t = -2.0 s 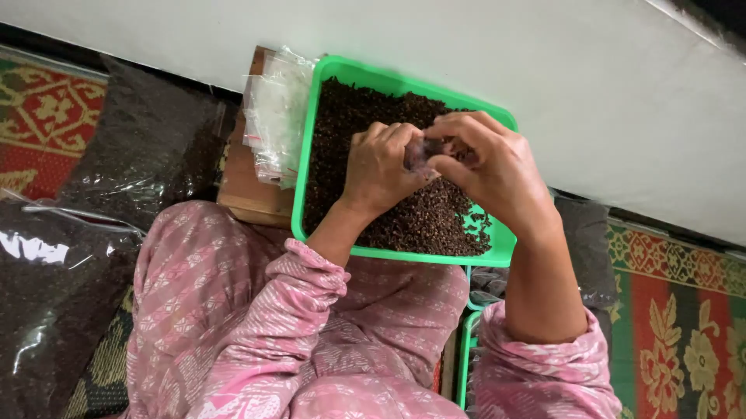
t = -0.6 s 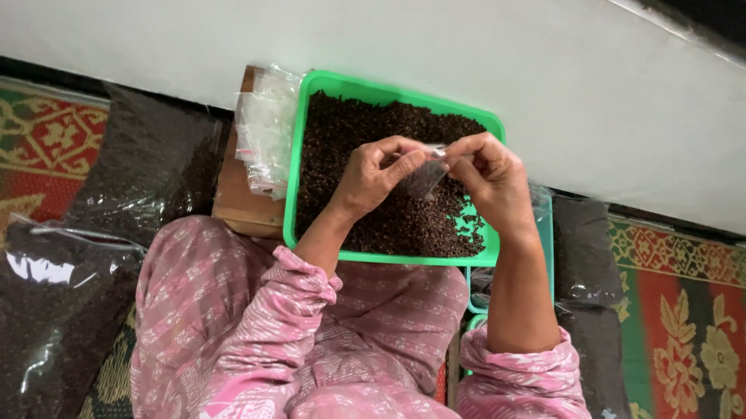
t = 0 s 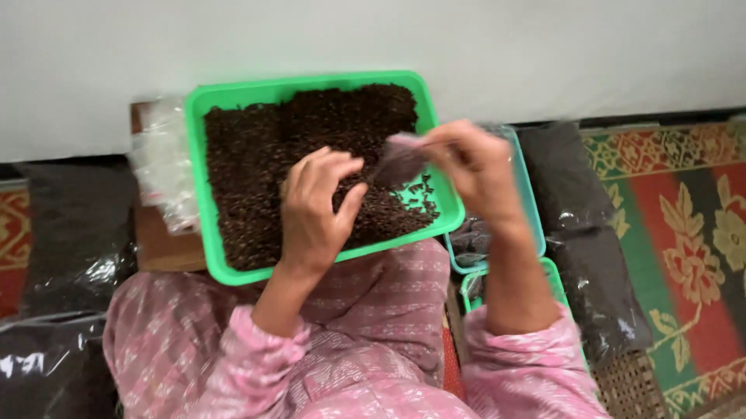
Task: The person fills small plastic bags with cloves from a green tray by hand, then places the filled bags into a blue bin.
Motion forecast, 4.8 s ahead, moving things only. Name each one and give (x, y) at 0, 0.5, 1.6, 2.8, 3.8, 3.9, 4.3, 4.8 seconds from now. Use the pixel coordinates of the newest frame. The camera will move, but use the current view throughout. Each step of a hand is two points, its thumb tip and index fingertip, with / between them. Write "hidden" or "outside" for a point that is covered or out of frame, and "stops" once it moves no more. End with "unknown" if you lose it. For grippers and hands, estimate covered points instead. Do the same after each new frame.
small clear plastic zip bag: (397, 162) (539, 175) (504, 166) hidden hidden hidden hidden hidden
small clear plastic zip bag: hidden hidden hidden (153, 185) (147, 194) (112, 194) (333, 144) (340, 208)
left hand: (365, 183)/(362, 163) (353, 204)/(355, 196) (344, 199)/(349, 193) (167, 229)/(155, 232) (142, 233)/(138, 243) (115, 222)/(116, 233) (309, 174)/(310, 174) (336, 149)/(359, 159)
right hand: (424, 148)/(420, 143) (554, 173)/(554, 174) (509, 169)/(513, 158) (398, 185)/(389, 178) (398, 182)/(385, 181) (398, 180)/(386, 179) (352, 185)/(347, 163) (368, 178)/(348, 184)

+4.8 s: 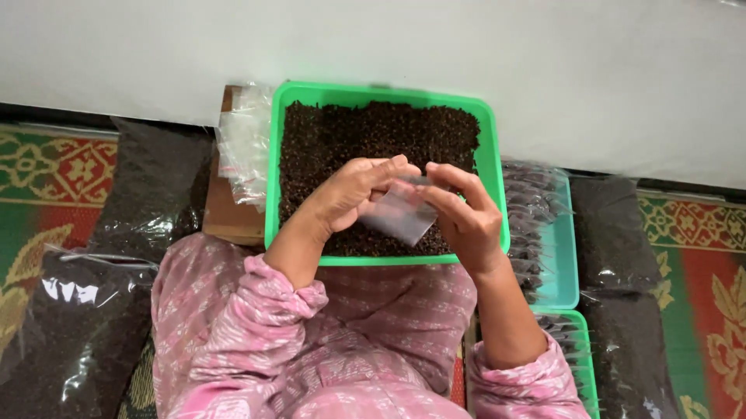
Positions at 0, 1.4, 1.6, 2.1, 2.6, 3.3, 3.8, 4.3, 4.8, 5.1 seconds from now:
small clear plastic zip bag: (401, 213) (405, 216) (418, 192) (413, 196) (419, 182) (405, 191) (381, 177) stops
left hand: (412, 158)/(426, 172) (427, 208)/(410, 197) (407, 189)/(409, 190) (399, 177)/(390, 200) (419, 197)/(420, 147) (429, 198)/(411, 168) (402, 184)/(385, 167) (403, 182)/(383, 175) (398, 178)/(379, 178) (397, 176)/(377, 180)
right hand: (436, 191)/(416, 193) (427, 206)/(426, 206) (444, 190)/(446, 184) (437, 207)/(438, 205) (410, 208)/(419, 201) (411, 215)/(409, 209) (451, 238)/(458, 191) (404, 211)/(406, 180) (399, 173)/(394, 151) (386, 170)/(377, 154)

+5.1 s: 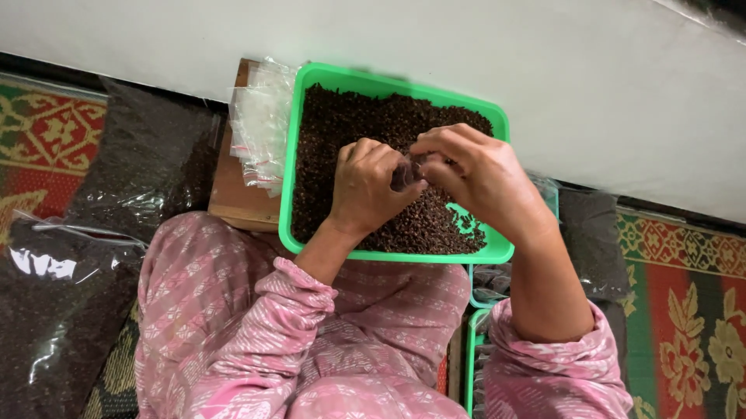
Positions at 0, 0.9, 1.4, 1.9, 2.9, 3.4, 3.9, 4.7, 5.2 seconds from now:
small clear plastic zip bag: (406, 172) (402, 167) (402, 168) (400, 167) (401, 168) (397, 171) (392, 168) (394, 162) (414, 156)
left hand: (421, 174)/(400, 175) (420, 173)/(397, 169) (417, 172)/(398, 173) (416, 172)/(399, 165) (414, 174)/(398, 167) (417, 175)/(398, 161) (414, 178)/(398, 150) (408, 177)/(399, 140) (425, 186)/(406, 155)
right hand: (422, 167)/(415, 150) (434, 204)/(428, 189) (423, 163)/(419, 145) (446, 159)/(433, 139) (431, 174)/(430, 145) (432, 168)/(420, 134) (418, 215)/(417, 194) (399, 182)/(400, 176) (442, 152)/(440, 154)

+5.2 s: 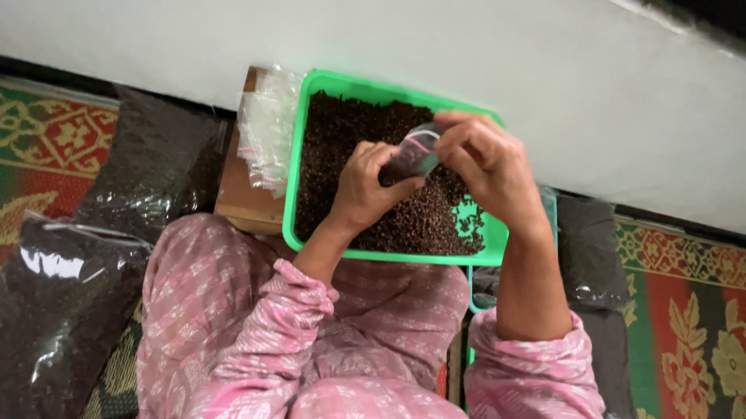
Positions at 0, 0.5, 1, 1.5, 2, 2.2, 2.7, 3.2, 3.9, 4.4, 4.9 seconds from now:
small clear plastic zip bag: (414, 155) (405, 161) (406, 166) (409, 169) (409, 169) (409, 168) (421, 180) (502, 188) (560, 252) (542, 233) (546, 240)
left hand: (424, 185)/(406, 155) (430, 190)/(390, 115) (410, 183)/(404, 140) (421, 182)/(410, 151) (421, 181)/(411, 153) (421, 182)/(409, 149) (426, 179)/(415, 171) (431, 207)/(435, 182) (416, 210)/(419, 202) (410, 208)/(411, 199) (411, 205)/(411, 199)
right hand: (440, 150)/(438, 151) (427, 158)/(422, 153) (437, 215)/(443, 175) (426, 209)/(425, 197) (425, 158)/(424, 147) (433, 153)/(426, 139) (446, 171)/(448, 157) (535, 186)/(532, 183) (571, 258)/(568, 257) (550, 230)/(549, 235) (539, 240)/(564, 228)

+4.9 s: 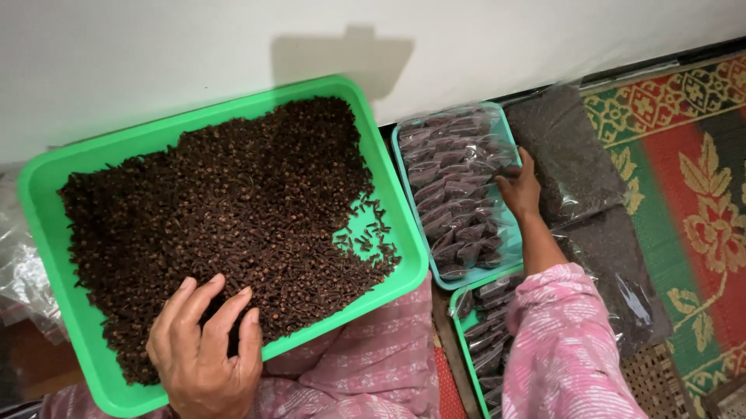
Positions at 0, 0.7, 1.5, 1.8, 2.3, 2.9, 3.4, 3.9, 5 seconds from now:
left hand: (248, 303)/(245, 293) (216, 326)/(227, 312) outside outside outside outside outside (97, 336)/(73, 313) (19, 326)/(33, 302)
right hand: (498, 176)/(522, 149) (508, 161)/(518, 138) (220, 292)/(206, 290) (234, 280)/(218, 275) (275, 264)/(252, 260) (284, 306)/(265, 288) (300, 277)/(292, 258) (285, 290)/(266, 286) (273, 297)/(263, 289)

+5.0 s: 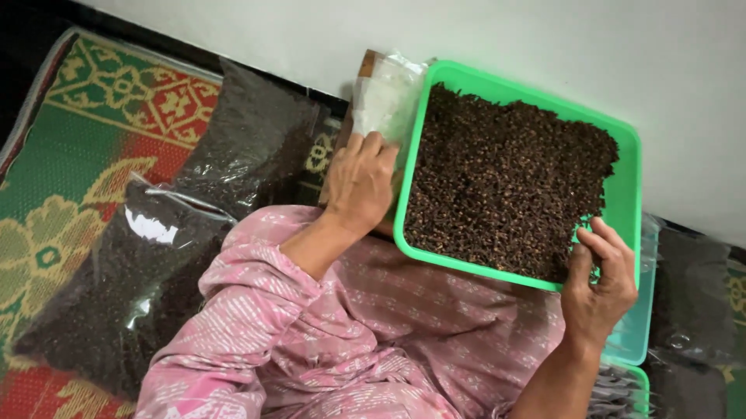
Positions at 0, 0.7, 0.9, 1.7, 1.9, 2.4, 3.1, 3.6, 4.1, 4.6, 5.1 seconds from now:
small clear plastic zip bag: hidden hidden hidden (384, 105) (385, 102) (368, 90) (564, 172) (549, 216) (522, 219) (550, 203) (556, 202)
left hand: (383, 157)/(394, 148) (388, 152)/(395, 152) (391, 158)/(393, 165) (392, 125)/(365, 133) (383, 121)/(365, 134) (349, 96)/(357, 89) (548, 185)/(539, 172) (534, 219)/(530, 209) (533, 229)/(512, 211) (522, 204)/(521, 198) (537, 235)/(563, 163)
right hand: (583, 242)/(582, 232) (583, 245)/(582, 233) (581, 245)/(581, 232) (582, 247)/(582, 234) (584, 247)/(583, 235) (584, 245)/(584, 229) (588, 197)/(579, 195) (563, 220)/(559, 213) (552, 236)/(556, 214) (568, 219)/(572, 216) (543, 228)/(555, 221)

